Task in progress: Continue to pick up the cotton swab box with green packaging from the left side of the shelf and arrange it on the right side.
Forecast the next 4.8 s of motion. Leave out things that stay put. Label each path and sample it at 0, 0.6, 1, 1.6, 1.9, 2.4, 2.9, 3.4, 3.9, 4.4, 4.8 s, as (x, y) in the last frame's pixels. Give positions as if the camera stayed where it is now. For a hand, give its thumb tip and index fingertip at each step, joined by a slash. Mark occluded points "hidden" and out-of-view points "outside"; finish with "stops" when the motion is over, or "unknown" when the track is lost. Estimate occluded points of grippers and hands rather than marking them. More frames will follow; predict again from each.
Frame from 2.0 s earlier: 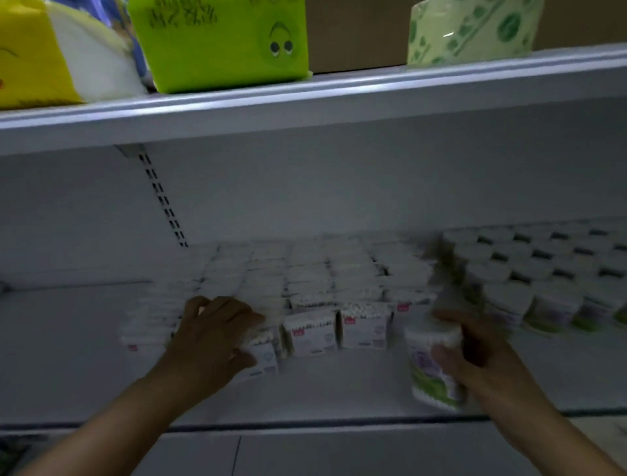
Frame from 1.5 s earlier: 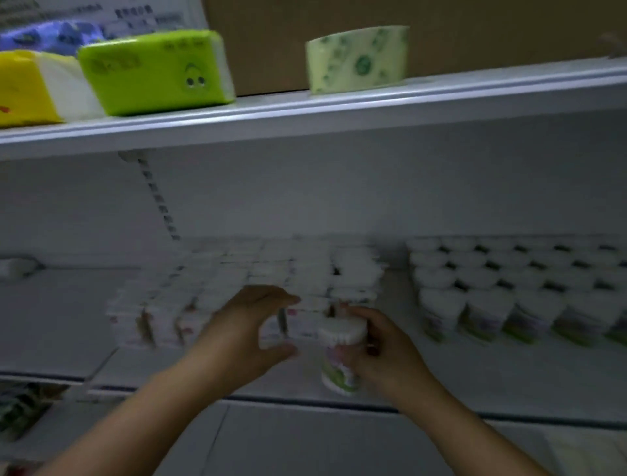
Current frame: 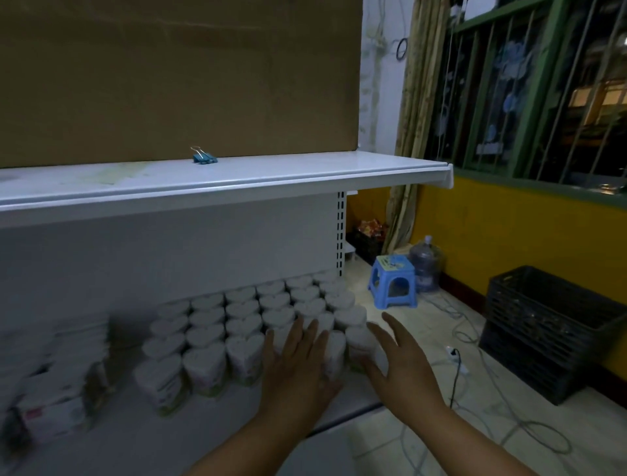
green-label heart-shaped cotton swab box: hidden hidden outside outside outside outside outside outside outside outside (193, 449)
green-label heart-shaped cotton swab box: hidden outside outside outside outside outside outside hidden hidden outside (231, 437)
left hand: (344, 388)/(326, 337) outside unknown
right hand: (359, 352)/(365, 319) outside unknown

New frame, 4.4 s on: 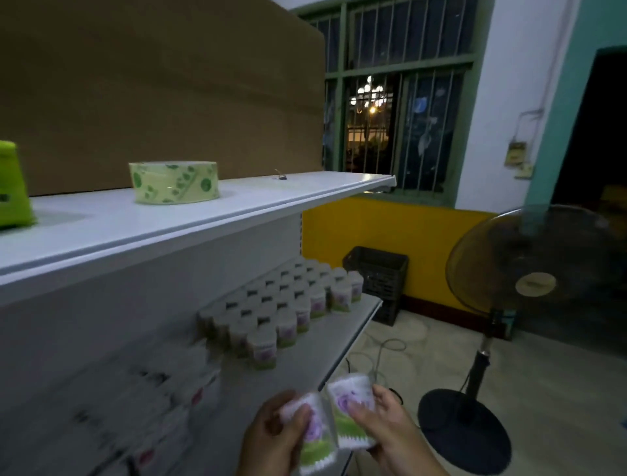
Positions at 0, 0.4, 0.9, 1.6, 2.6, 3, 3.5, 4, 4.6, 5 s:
green-label heart-shaped cotton swab box: (311, 434) (313, 367) (313, 331) (315, 321) hidden hidden hidden hidden hidden hidden
green-label heart-shaped cotton swab box: (354, 411) (340, 339) (334, 305) (333, 305) hidden hidden hidden hidden hidden hidden
left hand: (308, 421)/(301, 406) (337, 369)/(306, 346) (320, 329)/(298, 314) (330, 316)/(309, 310) unknown
right hand: (332, 418)/(349, 390) (334, 353)/(340, 328) (333, 314)/(339, 302) (337, 315)/(345, 309) unknown

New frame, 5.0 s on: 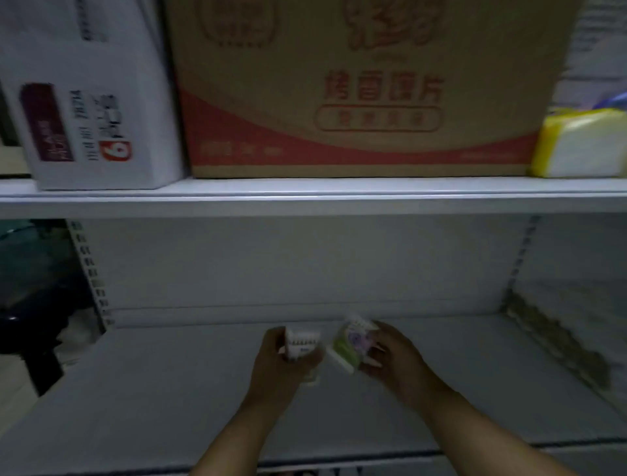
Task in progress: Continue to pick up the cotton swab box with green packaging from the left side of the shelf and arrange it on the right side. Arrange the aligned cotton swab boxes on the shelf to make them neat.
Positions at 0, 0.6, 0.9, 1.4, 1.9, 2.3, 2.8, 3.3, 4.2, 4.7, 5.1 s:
green-label heart-shaped cotton swab box: (303, 353) outside outside outside outside outside stops
green-label heart-shaped cotton swab box: (353, 343) outside outside outside outside outside stops
white cotton swab pack with red logo: (623, 373) (623, 373) (623, 373) (623, 373) (623, 373) (623, 373) (623, 373) (623, 373) (580, 373) outside outside
left hand: (319, 352)/(300, 334) outside outside outside outside outside outside outside (626, 384)/(614, 356) outside outside
right hand: (362, 338)/(356, 328) outside outside outside outside outside outside outside outside outside outside

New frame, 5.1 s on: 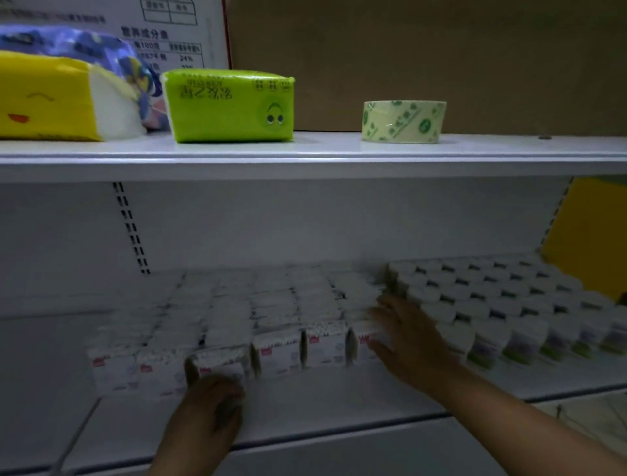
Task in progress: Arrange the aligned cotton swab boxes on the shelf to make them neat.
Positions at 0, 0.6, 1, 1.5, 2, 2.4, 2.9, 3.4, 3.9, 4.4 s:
white cotton swab pack with red logo: (220, 370) (230, 372) (246, 371) stops
left hand: (238, 403)/(246, 401) (230, 390)/(233, 356) (255, 399)/(258, 330) (257, 410)/(254, 332) (155, 424)/(178, 336) (181, 372)/(189, 313) (126, 390)/(137, 293) (146, 378)/(168, 295) (161, 381)/(160, 271) (239, 381)/(247, 299)
right hand: (371, 347)/(373, 317) (355, 337)/(369, 298) (336, 336)/(353, 311) (328, 349)/(351, 305) (198, 423)/(224, 337) (202, 405)/(228, 329) (148, 386)/(181, 308) (166, 381)/(200, 332) (207, 349)/(234, 267) (271, 360)/(269, 290)

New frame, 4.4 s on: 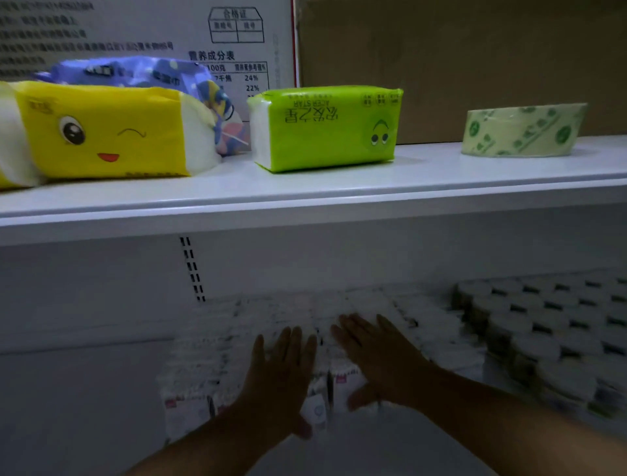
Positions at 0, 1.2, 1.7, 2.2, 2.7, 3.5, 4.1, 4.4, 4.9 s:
left hand: (310, 427)/(310, 330) (403, 390)/(393, 311) (415, 396)/(400, 306) (405, 394)/(393, 309) (420, 399)/(400, 303) (317, 437)/(324, 329) (255, 429)/(266, 336) (255, 422)/(270, 333) (219, 429)/(165, 324)
right hand: (343, 402)/(333, 320) (436, 387)/(408, 304) (420, 294)/(442, 281) (415, 296)/(422, 305) (418, 297)/(433, 260) (423, 411)/(425, 303) (284, 431)/(289, 348) (289, 461)/(305, 375) (300, 413)/(327, 314)

